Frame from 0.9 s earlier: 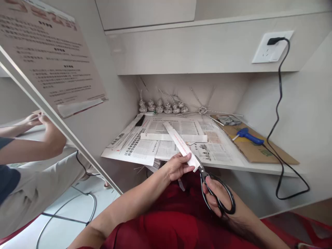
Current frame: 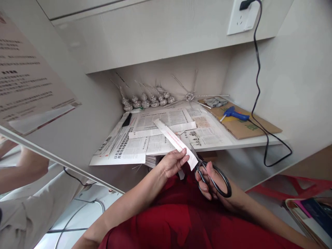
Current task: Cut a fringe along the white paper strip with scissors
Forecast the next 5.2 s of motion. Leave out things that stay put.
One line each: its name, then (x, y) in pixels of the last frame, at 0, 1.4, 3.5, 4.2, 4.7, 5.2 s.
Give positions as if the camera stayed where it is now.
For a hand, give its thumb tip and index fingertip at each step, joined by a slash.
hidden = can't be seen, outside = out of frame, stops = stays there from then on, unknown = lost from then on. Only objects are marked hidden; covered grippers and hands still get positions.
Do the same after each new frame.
black-handled scissors: (206, 171) (213, 175) hidden hidden (213, 175) (213, 173)
white paper strip: (176, 143) (183, 147) (195, 159) (195, 158) (197, 161) (199, 165)
left hand: (187, 151)/(186, 149) (190, 149)/(189, 150) (196, 154)/(196, 156) (195, 152)/(195, 154) (194, 152)/(194, 153) (197, 155)/(197, 156)
right hand: (208, 161)/(196, 176) (205, 170)/(208, 186) unknown

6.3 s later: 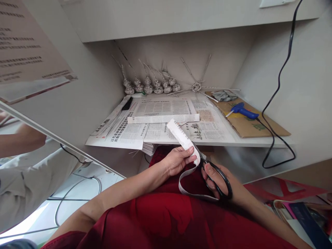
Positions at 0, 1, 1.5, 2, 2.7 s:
left hand: (197, 149)/(194, 149) (191, 142)/(192, 146) (196, 149)/(195, 150) (195, 147)/(194, 151) (192, 145)/(192, 147)
right hand: (204, 163)/(205, 178) (206, 164)/(204, 180) (212, 162)/(204, 180) (209, 164)/(203, 181) (205, 166)/(204, 182)

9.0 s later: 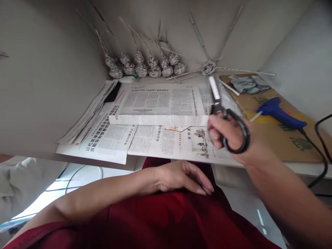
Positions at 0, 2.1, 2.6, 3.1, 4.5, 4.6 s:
black-handled scissors: hidden (170, 141) (102, 186) (192, 149) (195, 150) (194, 156)
newspaper sheet with folded edge: (161, 104) (161, 104) (161, 104) (161, 104) (171, 109) (175, 114)
left hand: (211, 198)/(212, 188) (188, 150)/(205, 161) unknown

